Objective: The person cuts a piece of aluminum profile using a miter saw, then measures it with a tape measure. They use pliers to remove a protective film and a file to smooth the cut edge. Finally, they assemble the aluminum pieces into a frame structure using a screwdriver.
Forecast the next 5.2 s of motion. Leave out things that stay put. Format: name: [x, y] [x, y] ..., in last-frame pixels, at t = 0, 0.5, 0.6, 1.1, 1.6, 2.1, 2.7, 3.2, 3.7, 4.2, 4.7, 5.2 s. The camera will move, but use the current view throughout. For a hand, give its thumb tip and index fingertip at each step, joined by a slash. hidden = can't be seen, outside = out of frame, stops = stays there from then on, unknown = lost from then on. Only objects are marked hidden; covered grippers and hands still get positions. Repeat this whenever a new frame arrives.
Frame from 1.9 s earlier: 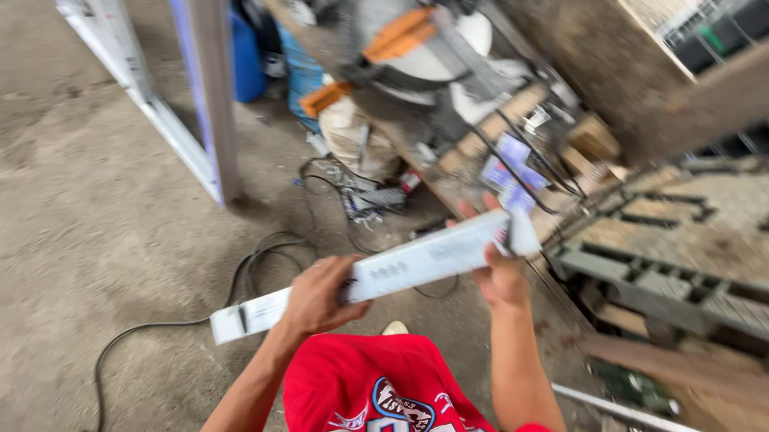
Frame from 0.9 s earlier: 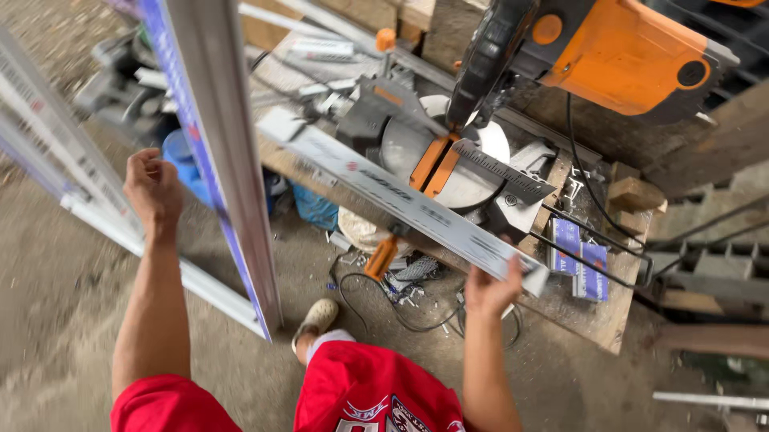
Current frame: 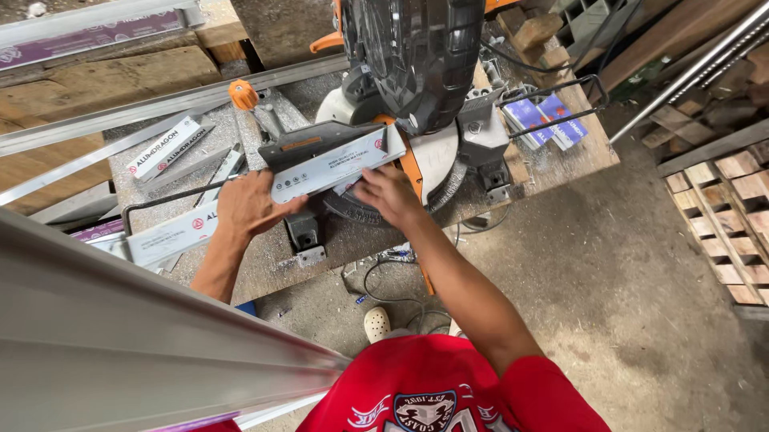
short white aluminum profile: [274, 192] [257, 182] [258, 182] [273, 177] stops
orange and black miter saw: [421, 60] [421, 60] [421, 60] [473, 77] [471, 110] [466, 123] stops
left hand: [306, 202]/[264, 195] [299, 192]/[256, 173] [298, 191]/[258, 171] [299, 195]/[258, 178] [299, 193]/[271, 168] [303, 196]/[261, 180] [301, 194]/[266, 180] [302, 195]/[265, 182] [302, 195]/[265, 184] [301, 195]/[268, 182] [300, 193]/[263, 187] [300, 193]/[271, 182]
right hand: [363, 166]/[357, 164] [527, 57]/[529, 38] [506, 76]/[504, 55] [560, 78]/[554, 44] [573, 112]/[577, 84] [574, 145]/[576, 132] [570, 149]/[570, 134] stops

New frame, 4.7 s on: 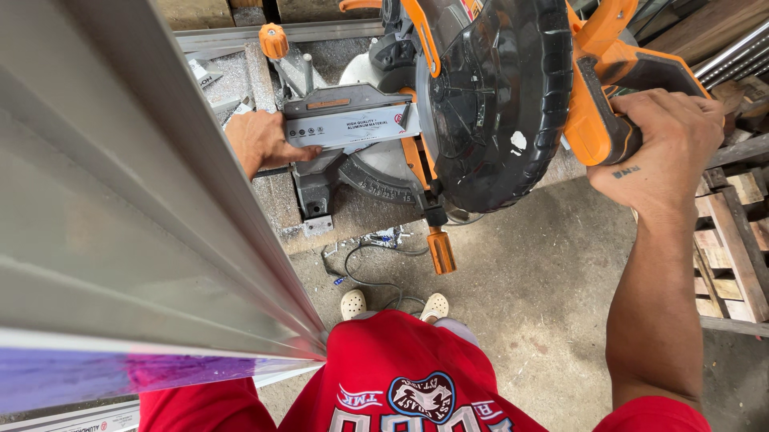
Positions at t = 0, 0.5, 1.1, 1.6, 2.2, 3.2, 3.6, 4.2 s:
orange and black miter saw: [501, 102] [500, 103] [499, 102] [500, 100] [496, 104] [494, 112] stops
right hand: [608, 139]/[616, 129] [608, 143]/[616, 127] [606, 138]/[613, 124] [598, 140]/[608, 119] [601, 139]/[607, 120] [594, 150]/[601, 129] [594, 151]/[598, 134] [579, 160]/[585, 140]

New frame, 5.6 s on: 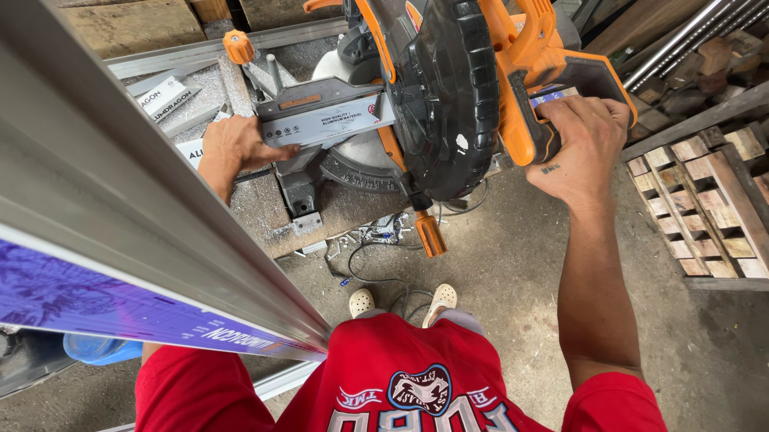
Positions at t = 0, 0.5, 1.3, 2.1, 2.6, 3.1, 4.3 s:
short white aluminum profile: [267, 134] [265, 136] [80, 333] outside outside outside outside
orange and black miter saw: [446, 98] [443, 105] [458, 68] [476, 244] hidden hidden hidden
left hand: [296, 160]/[255, 145] [295, 160]/[258, 139] [190, 268]/[134, 278] outside outside outside outside
right hand: [530, 139]/[539, 121] [527, 152]/[535, 126] [558, 81]/[563, 47] unknown

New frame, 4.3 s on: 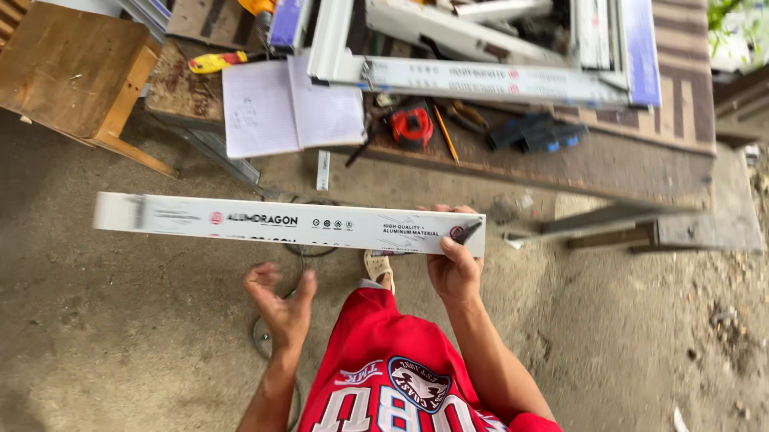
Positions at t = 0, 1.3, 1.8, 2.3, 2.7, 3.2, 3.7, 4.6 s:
short white aluminum profile: [291, 223] [356, 148] [243, 95] [311, 74] [317, 79] [262, 93] [272, 96] [277, 103]
red tape measure: [411, 126] [409, 165] [507, 182] [445, 127] [440, 134] [548, 132] [553, 136] [548, 148]
left hand: [299, 267]/[267, 249] [378, 187]/[361, 161] [284, 139]/[285, 129] [318, 93]/[339, 76] [311, 84]/[334, 68] [213, 112]/[257, 57] [211, 111]/[257, 58] [226, 115]/[267, 70]
right hand: [439, 245]/[450, 213] [412, 195]/[392, 172] [518, 200]/[467, 195] [460, 131]/[414, 124] [451, 127]/[407, 136] [549, 136]/[503, 160] [554, 137]/[507, 162] [551, 150]/[504, 170]

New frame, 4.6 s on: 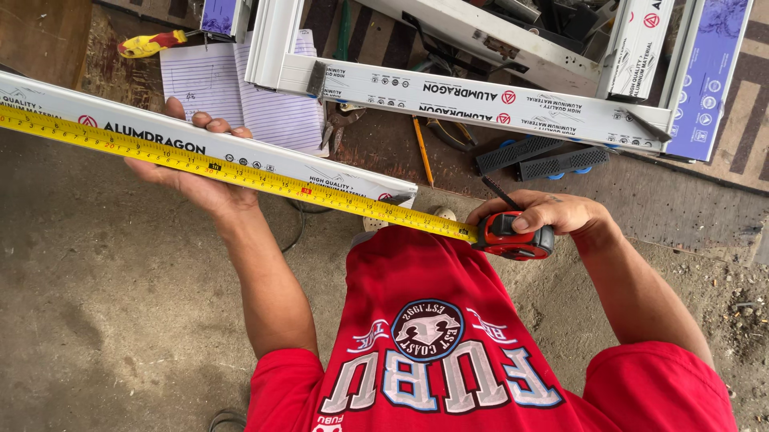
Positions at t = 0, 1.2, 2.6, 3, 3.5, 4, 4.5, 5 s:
short white aluminum profile: [192, 144] [317, 195] [252, 230] [230, 221] [210, 220] [215, 222] [222, 227] [199, 230]
red tape measure: [514, 235] [696, 191] [678, 196] stops
left hand: [125, 169]/[172, 106] [277, 187]/[298, 165] [209, 244]/[236, 214] [183, 239]/[210, 217] [155, 244]/[174, 228] [164, 242]/[186, 227] [153, 251]/[184, 221] [148, 248]/[178, 215]
right hand: [522, 231]/[474, 222] [664, 207]/[738, 162] [504, 180]/[497, 147] [503, 172]/[495, 145] stops

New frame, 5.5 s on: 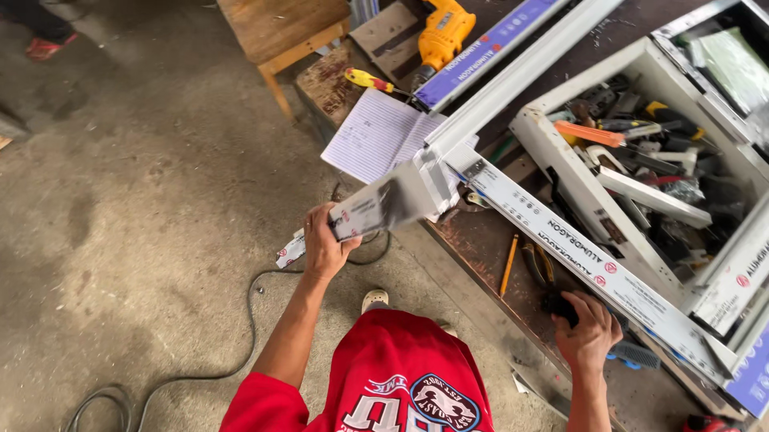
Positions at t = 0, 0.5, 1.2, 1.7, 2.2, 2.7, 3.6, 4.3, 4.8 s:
short white aluminum profile: [367, 212] [369, 211] [341, 224] [359, 236] [335, 247] [416, 210] [402, 208] [347, 228] [352, 224]
rusty green-handled tin snips: [472, 197] [472, 197] [472, 197] [472, 197] [445, 233] [470, 212] [453, 223] [488, 270] [481, 238]
left hand: [362, 240]/[334, 205] [372, 250]/[355, 211] [369, 258]/[357, 233] [369, 261]/[354, 235] [351, 267]/[338, 244] [407, 248]/[416, 202] [399, 241]/[396, 201] [358, 224]/[332, 199] [361, 217]/[333, 194]
right hand: [559, 317]/[566, 295] [557, 317]/[565, 294] [545, 312]/[559, 291] [490, 218]/[507, 193] [463, 239]/[466, 233] [464, 231]/[470, 209] [445, 256]/[461, 206] [538, 339]/[577, 258] [550, 313]/[595, 219]

